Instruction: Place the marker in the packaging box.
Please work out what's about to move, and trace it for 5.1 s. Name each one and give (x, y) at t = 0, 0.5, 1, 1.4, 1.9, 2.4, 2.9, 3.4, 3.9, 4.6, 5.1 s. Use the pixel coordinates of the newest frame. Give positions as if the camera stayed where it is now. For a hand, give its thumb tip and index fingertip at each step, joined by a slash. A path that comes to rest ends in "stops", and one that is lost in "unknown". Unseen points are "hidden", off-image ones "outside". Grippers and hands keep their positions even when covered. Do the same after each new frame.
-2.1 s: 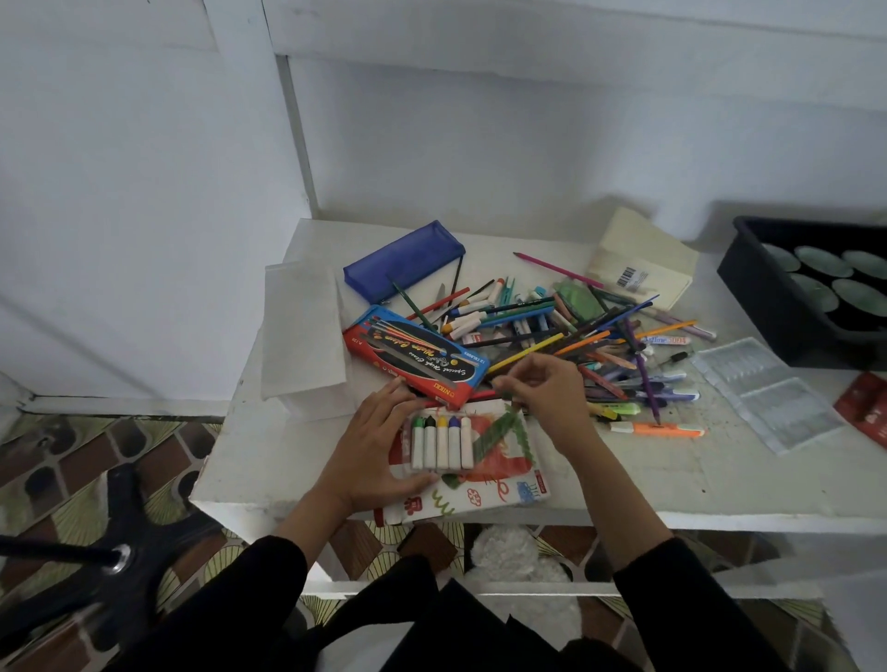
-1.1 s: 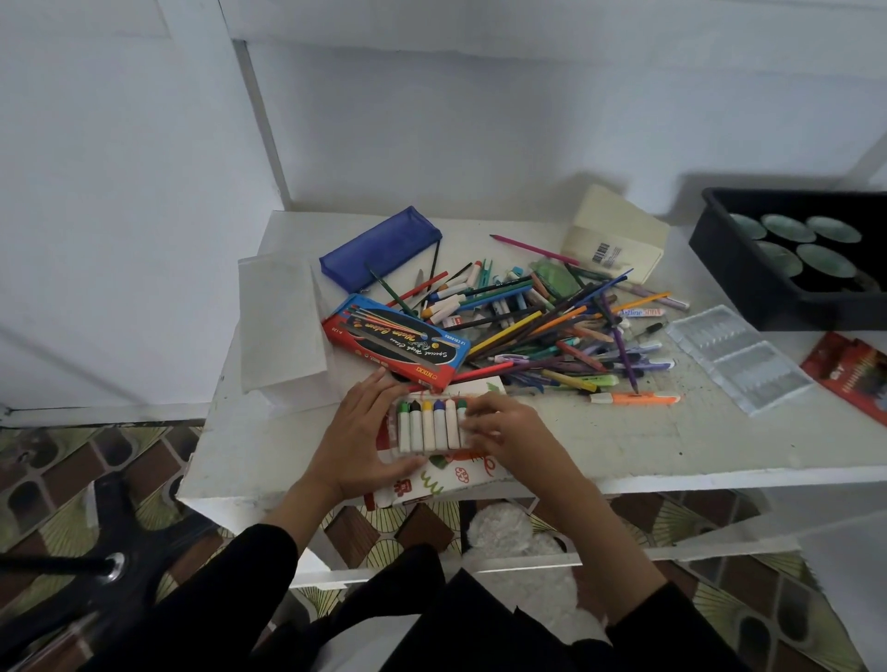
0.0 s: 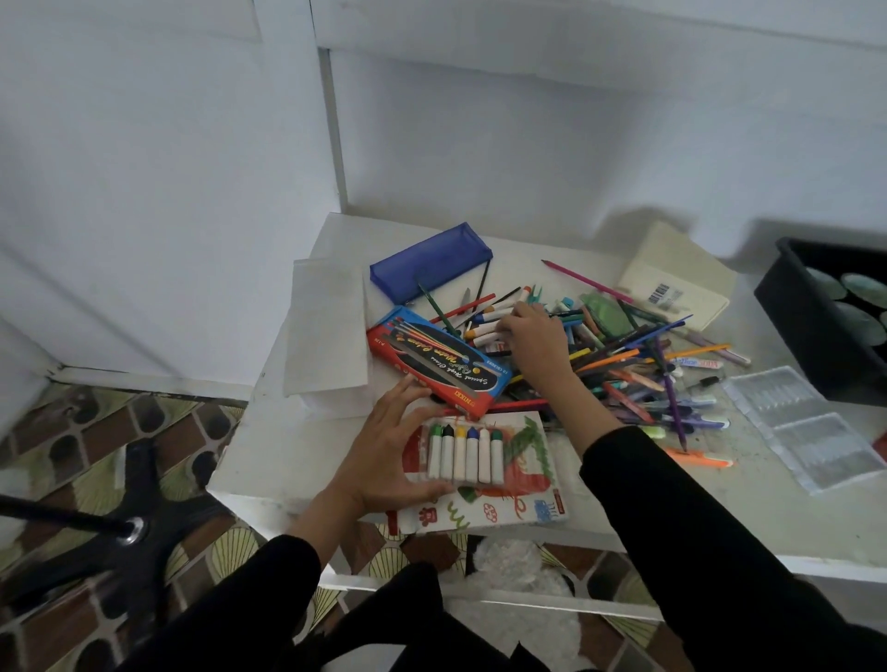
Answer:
white paint tube with red cap: (493, 334) (540, 397) (518, 457) (511, 456) (507, 458) (508, 455) (509, 457) (505, 444) stops
white paint tube with orange cap: hidden hidden hidden hidden hidden hidden hidden (487, 333) (550, 417) (521, 446) (516, 446)
right hand: (508, 330)/(501, 322) (556, 395)/(553, 387) (514, 480)/(514, 471) (510, 472)/(509, 456) (512, 478)/(507, 461) (506, 463)/(504, 454) (512, 348)/(506, 342) (501, 332)/(494, 318) (552, 426)/(558, 415) (528, 462)/(525, 455) (531, 378)/(526, 375)

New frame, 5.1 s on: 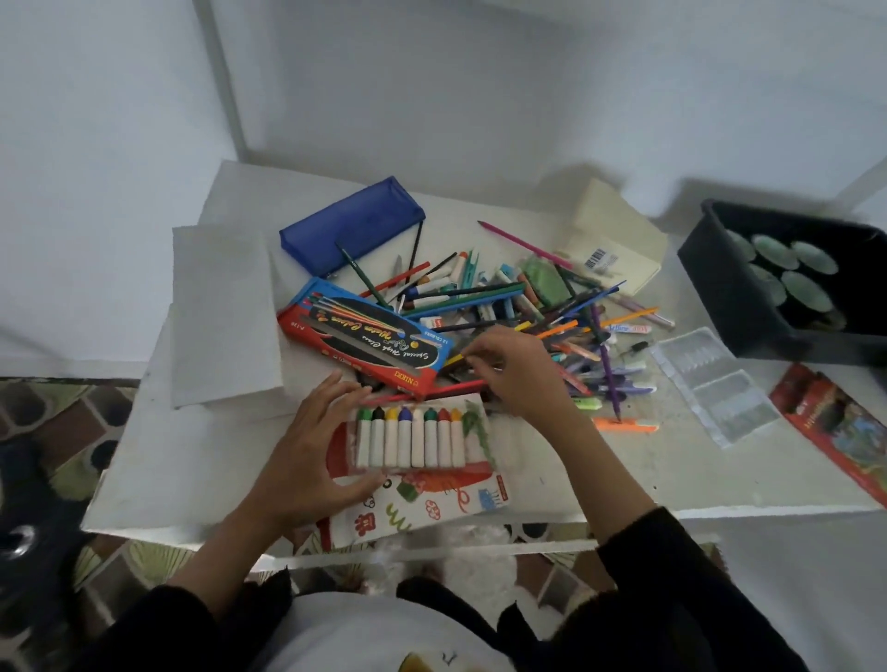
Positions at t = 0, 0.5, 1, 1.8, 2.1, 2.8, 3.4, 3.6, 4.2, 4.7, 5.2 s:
white paint tube with brown cap: hidden hidden (447, 312) (490, 388) (477, 430) (460, 428) stops
white paint tube with red cap: hidden hidden hidden hidden hidden hidden (443, 268) (445, 271) (486, 296) (486, 419) (484, 427)
right hand: (471, 360)/(465, 356) (439, 290)/(439, 284) (458, 287)/(450, 291) (494, 363)/(489, 366) (470, 433)/(469, 421) (476, 327)/(473, 326) (461, 274)/(448, 276) (460, 273)/(453, 271) (487, 278)/(483, 270) (488, 430)/(492, 426) (485, 411)/(479, 407)

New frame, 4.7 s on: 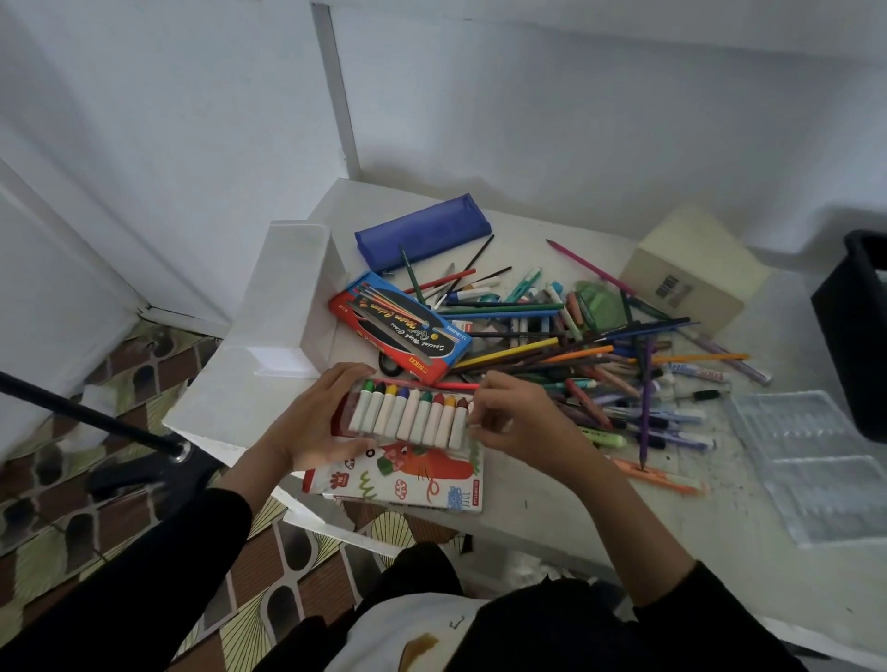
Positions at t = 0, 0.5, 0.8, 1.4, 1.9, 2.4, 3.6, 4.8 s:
white paint tube with ochre cap: hidden hidden hidden (471, 295) (486, 340) (481, 423) stops
right hand: (472, 432)/(473, 427) (474, 412)/(471, 408) (497, 317)/(494, 314) (496, 274)/(487, 274) (492, 343)/(493, 324) (478, 442)/(471, 429) (482, 295)/(484, 287) (495, 452)/(490, 441)

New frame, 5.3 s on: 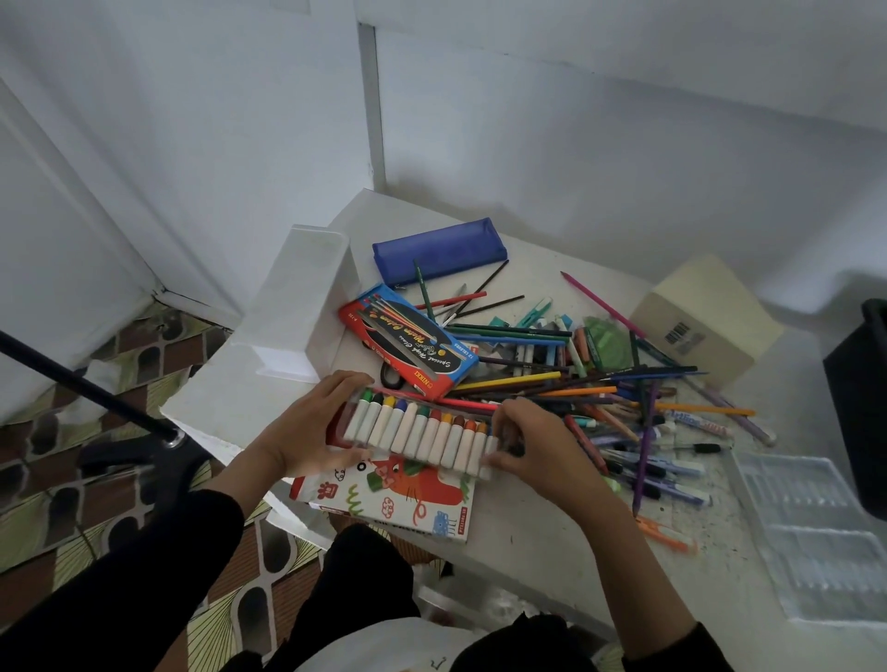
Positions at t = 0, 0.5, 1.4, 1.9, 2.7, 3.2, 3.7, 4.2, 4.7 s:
clear plastic tray of paint tubes: (419, 434) (414, 433) (390, 432) (385, 437) (434, 407) (433, 319) (415, 321) (436, 270) hidden
red and blue watercolour box: (407, 341) (398, 332) (440, 371) (340, 363) (249, 336) (268, 310) (271, 307) (308, 303) (360, 296)
left hand: (373, 450)/(374, 379) (375, 452)/(373, 374) (412, 379)/(419, 327) (366, 403)/(342, 291) (266, 388)/(276, 283) (266, 357)/(306, 260) (263, 354)/(319, 262) (306, 348)/(341, 255) (386, 348)/(381, 246)
right hand: (479, 458)/(490, 438) (400, 378)/(418, 322) (409, 428)/(478, 373) (407, 444)/(414, 382) (416, 436)/(446, 377) (412, 353)/(451, 291) (404, 348)/(410, 271) (406, 310)/(463, 210) (428, 286)/(432, 213)

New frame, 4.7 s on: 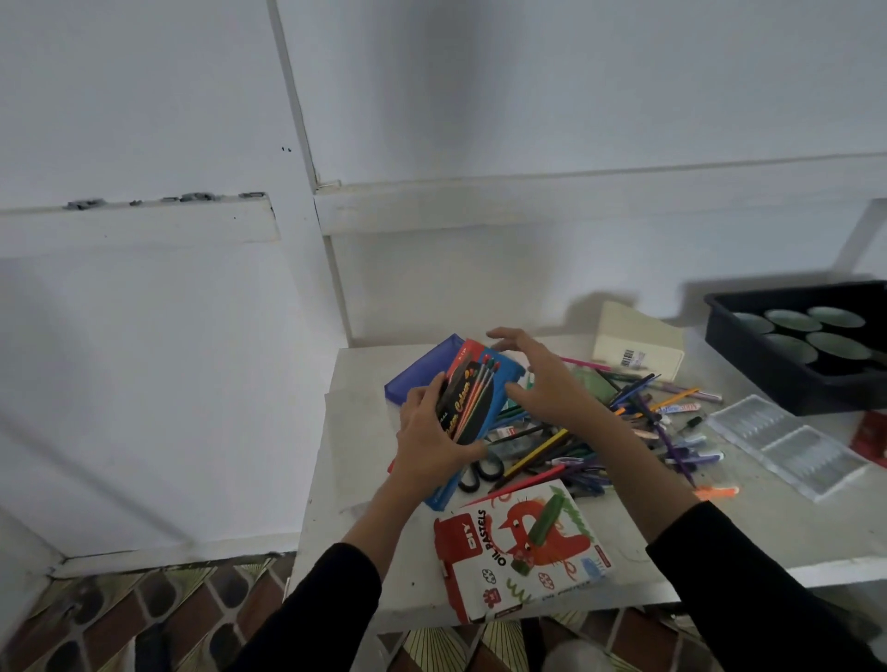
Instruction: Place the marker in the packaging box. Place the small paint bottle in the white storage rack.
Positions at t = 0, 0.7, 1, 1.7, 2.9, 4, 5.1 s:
red and blue watercolour box: (457, 413) (531, 455) (531, 461) (533, 464) (825, 463) outside outside
red coloured pencil box: (873, 438) (873, 438) (873, 438) (873, 438) (873, 438) outside (885, 496)
left hand: (488, 444)/(447, 374) (548, 456)/(505, 398) (526, 456)/(516, 406) (519, 457)/(525, 415) (781, 422)/(763, 402) outside outside
right hand: (503, 384)/(488, 336) (546, 430)/(550, 386) (554, 416)/(548, 402) (559, 404)/(552, 403) (801, 529)/outside outside outside

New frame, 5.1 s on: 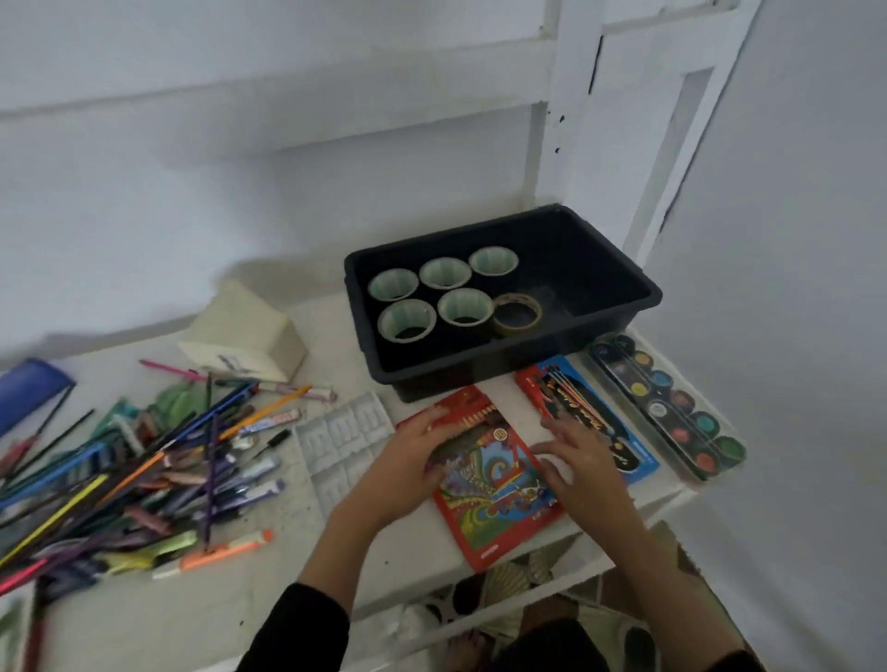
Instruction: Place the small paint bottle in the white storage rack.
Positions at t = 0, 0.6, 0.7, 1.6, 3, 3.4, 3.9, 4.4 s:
red coloured pencil box: (484, 475) (488, 447) (488, 447) (488, 447) (488, 447) hidden hidden hidden
left hand: (451, 460)/(465, 414) (241, 556)/(238, 506) (200, 566)/(195, 516) outside outside outside outside outside
right hand: (540, 468)/(533, 452) (351, 528)/(329, 534) (314, 534)/(288, 542) (129, 586)/(124, 538) outside outside outside outside

